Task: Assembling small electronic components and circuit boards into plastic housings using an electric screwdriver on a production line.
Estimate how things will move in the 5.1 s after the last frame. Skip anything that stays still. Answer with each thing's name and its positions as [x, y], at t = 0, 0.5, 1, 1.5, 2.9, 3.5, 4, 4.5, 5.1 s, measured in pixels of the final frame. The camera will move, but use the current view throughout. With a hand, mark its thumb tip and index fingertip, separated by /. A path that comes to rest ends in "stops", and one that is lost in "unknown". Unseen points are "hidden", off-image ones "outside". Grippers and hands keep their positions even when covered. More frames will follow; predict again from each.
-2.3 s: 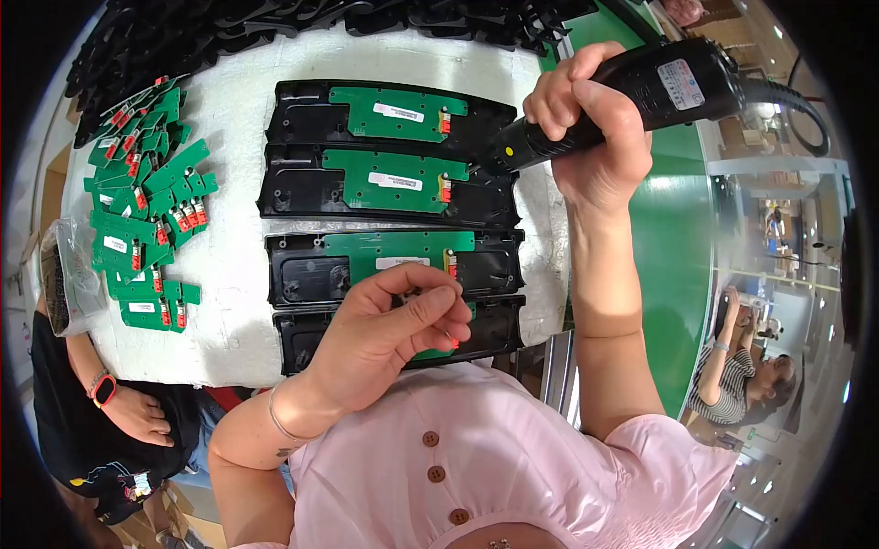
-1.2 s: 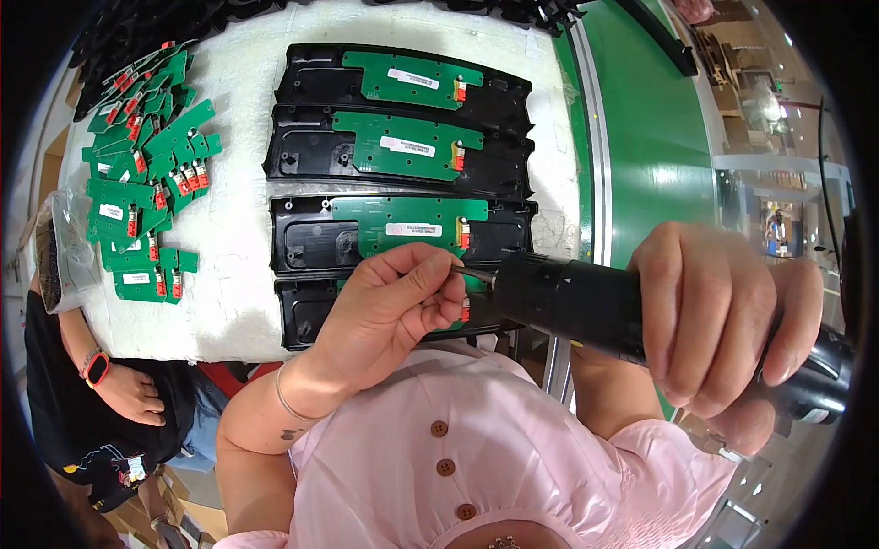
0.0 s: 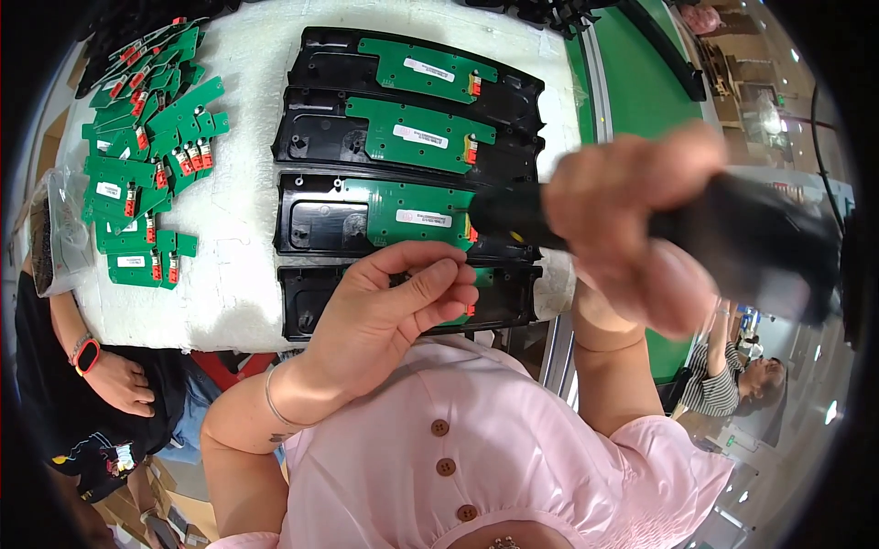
black electric screwdriver: [666, 233] [666, 353] [650, 164] [647, 146] [665, 266] [652, 230] [669, 336] [679, 326] [673, 165]
handful of small black screws: [400, 279] [439, 298] [445, 305] [412, 282] [428, 345] [422, 323] [422, 292] [429, 291] [437, 289]
left hand: [437, 260]/[455, 246] [429, 245]/[470, 253] [447, 266]/[478, 278] [450, 271]/[465, 256] [435, 318]/[466, 317] [458, 321]/[471, 317] [453, 275]/[471, 266] [489, 269]/[527, 277] [470, 289]/[479, 293]
right hand: [646, 261]/[658, 179] [705, 475]/[772, 406] [630, 162]/[610, 92] [583, 145]/[578, 108] [664, 270]/[659, 190] [622, 222]/[615, 175] [744, 451]/[794, 361] [730, 405]/[765, 356] [667, 151]/[649, 117]

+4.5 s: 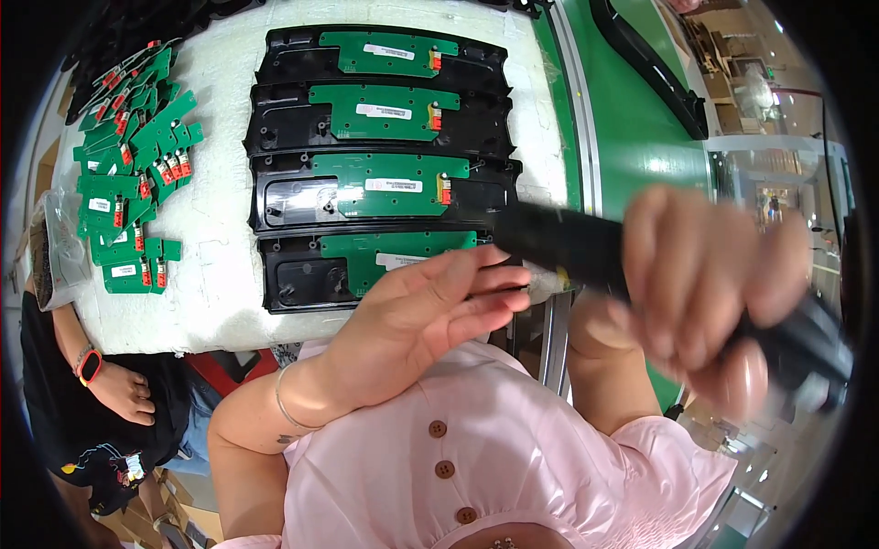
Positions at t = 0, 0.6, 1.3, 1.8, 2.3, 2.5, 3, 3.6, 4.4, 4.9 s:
black electric screwdriver: [659, 281] [639, 115] [655, 309] [599, 198] [562, 141] [556, 141] [612, 346] [505, 125] [613, 300] [548, 112]
handful of small black screws: [401, 275] [409, 274] hidden hidden [382, 299] [373, 297] [381, 310] [393, 327] [388, 303] [385, 287]
left hand: [457, 246]/[503, 255] [442, 270]/[453, 275] [406, 233]/[436, 235] [428, 273]/[468, 262] [412, 290]/[434, 289] [409, 282]/[427, 278] [377, 258]/[405, 252] [386, 283]/[429, 286] [347, 247]/[376, 232] [361, 232]/[431, 231]
right hand: [734, 373]/[769, 308] [630, 101]/[605, 69] [737, 463]/[780, 366] [611, 214]/[601, 105] [498, 148]/[486, 85] [461, 160]/[465, 97] [684, 521]/[767, 432] [443, 151]/[411, 69] [730, 503]/[819, 376] [544, 120]/[502, 1]

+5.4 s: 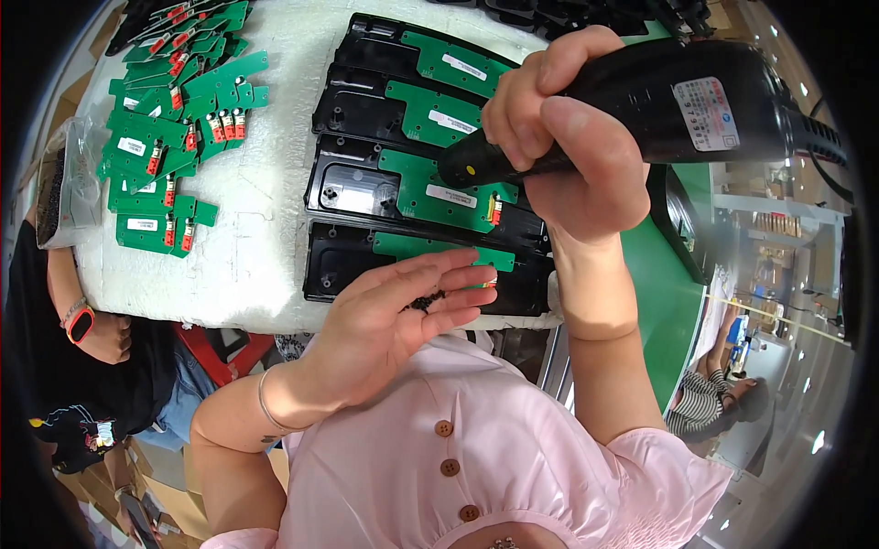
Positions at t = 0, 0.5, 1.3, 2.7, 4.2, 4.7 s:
black electric screwdriver: [625, 110] [674, 282] [667, 287] [666, 267] [536, 20] [657, 310]
handful of small black screws: [426, 301] [401, 265] [434, 270] [425, 291] [396, 291] [422, 318]
left hand: [433, 256]/[472, 250] [436, 253]/[457, 249] [428, 219]/[476, 222] [427, 242]/[463, 249] [432, 285]/[454, 279] [398, 262]/[421, 255]
right hand: [576, 113]/[552, 71] [764, 411]/[804, 298] [763, 399]/[791, 312] [744, 404]/[784, 286] [422, 21]/outside [719, 442]/[808, 369]

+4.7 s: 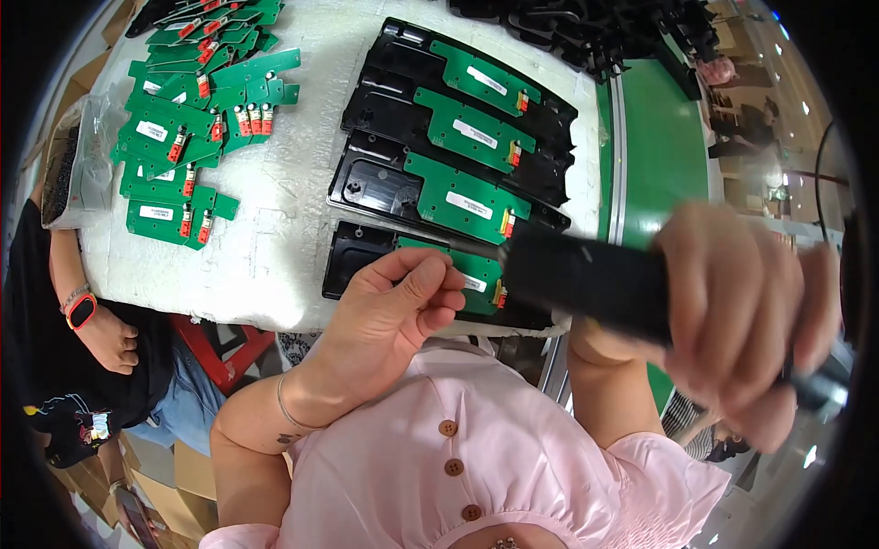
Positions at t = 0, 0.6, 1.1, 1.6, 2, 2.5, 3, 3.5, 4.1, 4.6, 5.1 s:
black electric screwdriver: [670, 305] [632, 309] [626, 267] [650, 359] [634, 367] [616, 302] [621, 325] [619, 407] [579, 370] [574, 367] [601, 401]
handful of small black screws: [439, 319] [462, 346] [435, 327] [447, 332] [458, 337] [445, 350] [403, 331] [416, 346] [430, 363] [412, 350] hidden
left hand: [422, 263]/[443, 258] [463, 299]/[496, 310] [474, 325]/[485, 319] [443, 298]/[461, 292] [452, 301]/[486, 302] [447, 326]/[472, 322] [438, 321]/[453, 315] [428, 311]/[449, 308] [434, 329]/[468, 326] [407, 329]/[441, 316] [411, 300]/[427, 303]
right hand: [726, 414]/[797, 349] [655, 351]/[674, 278] [593, 277]/[594, 211] [704, 457]/[746, 393] [682, 454]/[722, 387] [601, 320]/[605, 242] [612, 372]/[632, 300] [642, 508]/[688, 459] [560, 404]/[589, 332] [539, 417]/[581, 334] [623, 529]/[689, 469]

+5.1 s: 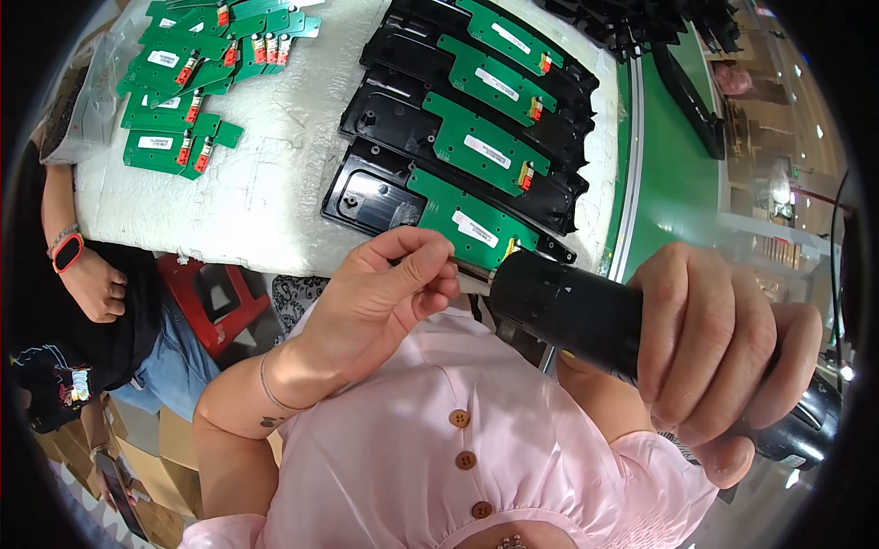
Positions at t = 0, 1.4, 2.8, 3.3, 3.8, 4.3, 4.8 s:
black electric screwdriver: [657, 340] [663, 272] [664, 204] [675, 344] [670, 319] [664, 282] [648, 279]
handful of small black screws: hidden [457, 304] [418, 268] [431, 286] [443, 303] [454, 318] [431, 290]
left hand: [425, 241]/[441, 247] [472, 258]/[503, 276] [462, 263]/[479, 260] [459, 248]/[477, 253] [495, 280]/[521, 287] [469, 282]/[494, 294] [471, 287]/[488, 285]
right hand: [686, 496]/[753, 419] [739, 354]/[746, 278] [666, 215]/[672, 125] [724, 462]/[768, 392] [717, 396]/[748, 340] [682, 319]/[692, 255] [642, 321]/[657, 255]

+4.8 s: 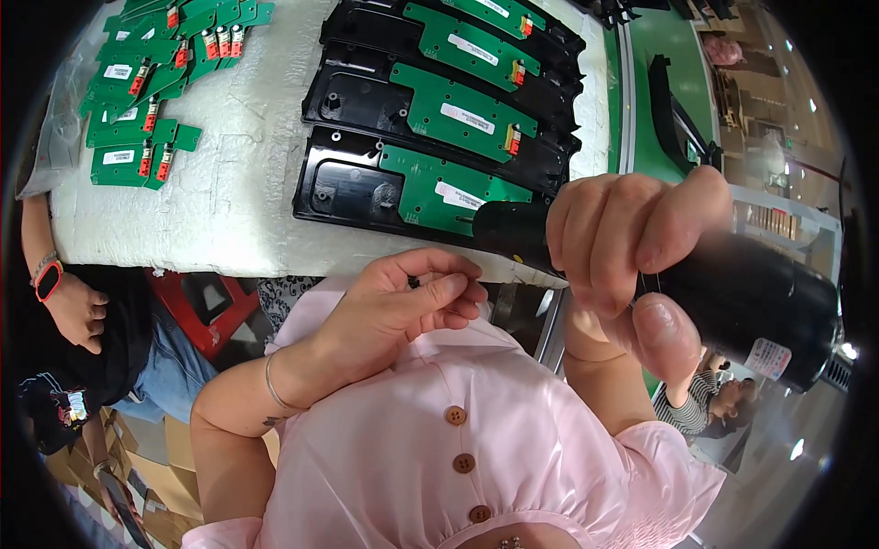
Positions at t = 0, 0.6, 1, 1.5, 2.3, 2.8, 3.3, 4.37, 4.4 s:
black electric screwdriver: [659, 272] [626, 163] [663, 282] [685, 334] [695, 329] [708, 279] [697, 222] [711, 270] [708, 246]
handful of small black screws: [413, 281] [396, 315] [374, 279] [383, 269] [443, 286] [477, 296] [439, 267] [512, 276] [496, 277]
left hand: [456, 276]/[476, 272] [411, 261]/[455, 259] [391, 234]/[434, 219] [392, 227]/[422, 220] [429, 221]/[458, 223] [485, 238]/[523, 248] [477, 265]/[496, 264] [503, 230]/[530, 235] [497, 228]/[527, 235]
right hand: [653, 324]/[670, 240] [574, 207]/[528, 53] [761, 398]/[784, 236] [751, 492]/[804, 386] [742, 476]/[788, 393] [732, 364]/[765, 297] [705, 224]/[696, 162] [732, 339]/[775, 290] [729, 299]/[764, 251]

